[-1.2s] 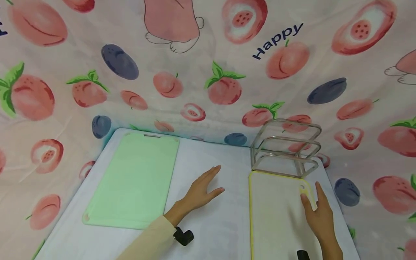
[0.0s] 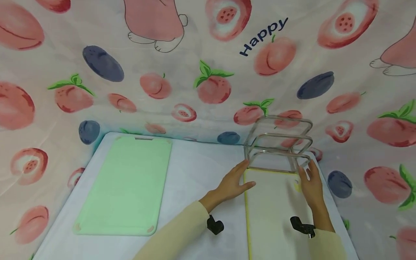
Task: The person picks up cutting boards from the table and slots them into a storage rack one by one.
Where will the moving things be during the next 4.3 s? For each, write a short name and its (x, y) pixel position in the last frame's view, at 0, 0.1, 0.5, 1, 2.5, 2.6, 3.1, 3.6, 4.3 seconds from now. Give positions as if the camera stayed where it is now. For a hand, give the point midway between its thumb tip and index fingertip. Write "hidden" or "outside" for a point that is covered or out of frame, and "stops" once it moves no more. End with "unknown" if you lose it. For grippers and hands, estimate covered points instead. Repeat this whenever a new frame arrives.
metal wire rack: (278, 144) (278, 144) (278, 144) (278, 144) (272, 143) (272, 142) (269, 142) (268, 142) (265, 142)
left hand: (253, 171) (255, 169) (261, 164) (263, 160) (256, 161) (255, 161) (253, 160) (251, 159) unknown
right hand: (308, 163) (307, 161) (311, 158) (309, 157) (300, 157) (299, 157) (297, 157) (296, 156) (294, 155)

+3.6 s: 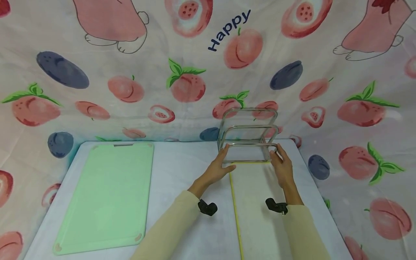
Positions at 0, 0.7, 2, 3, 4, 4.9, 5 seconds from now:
metal wire rack: (248, 136) (245, 135) (234, 135) (226, 136) (219, 136) (212, 136) (209, 136)
right hand: (276, 147) (274, 146) (261, 147) (254, 148) (246, 149) (239, 149) (236, 150)

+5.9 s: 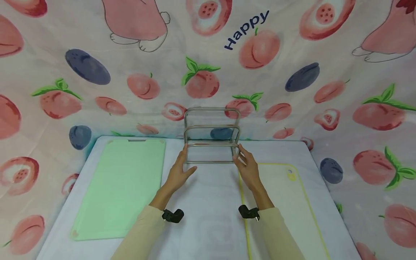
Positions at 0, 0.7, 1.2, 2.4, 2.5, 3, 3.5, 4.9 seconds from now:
metal wire rack: (212, 135) (209, 137) (208, 138) (208, 140) (209, 140) (208, 139) (207, 142) (207, 149)
left hand: (192, 156) (189, 157) (190, 158) (189, 159) (189, 159) (189, 158) (185, 158) (186, 170)
right hand: (237, 151) (235, 153) (234, 155) (233, 158) (234, 158) (233, 157) (231, 163) (234, 167)

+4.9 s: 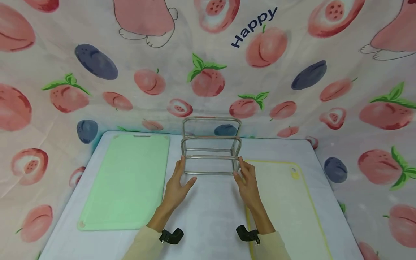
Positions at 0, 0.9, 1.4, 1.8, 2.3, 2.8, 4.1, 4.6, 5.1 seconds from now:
left hand: (190, 166) (189, 171) (185, 171) (161, 172) (116, 176) (95, 181) (100, 184) stops
right hand: (238, 164) (237, 169) (236, 170) (229, 169) (187, 180) (163, 187) (163, 186) stops

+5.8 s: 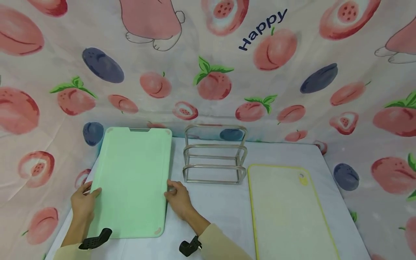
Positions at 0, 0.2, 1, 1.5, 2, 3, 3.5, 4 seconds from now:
green cutting board: (131, 181) (132, 179) (131, 171) (125, 167) (116, 166) (114, 167) (112, 164) (109, 167)
left hand: (98, 184) (98, 182) (95, 173) (88, 175) (84, 177) (83, 174) (82, 172) (74, 175)
right hand: (167, 186) (169, 187) (171, 182) (170, 174) (167, 174) (167, 174) (166, 170) (165, 170)

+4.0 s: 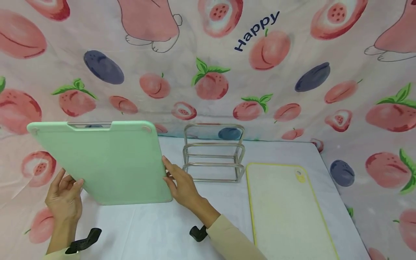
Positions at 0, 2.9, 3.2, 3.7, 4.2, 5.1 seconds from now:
green cutting board: (110, 165) (105, 151) (105, 145) (108, 136) (113, 131) (129, 126)
left hand: (76, 174) (77, 163) (76, 158) (81, 151) (87, 145) (102, 140)
right hand: (165, 168) (163, 152) (164, 146) (167, 139) (172, 133) (184, 131)

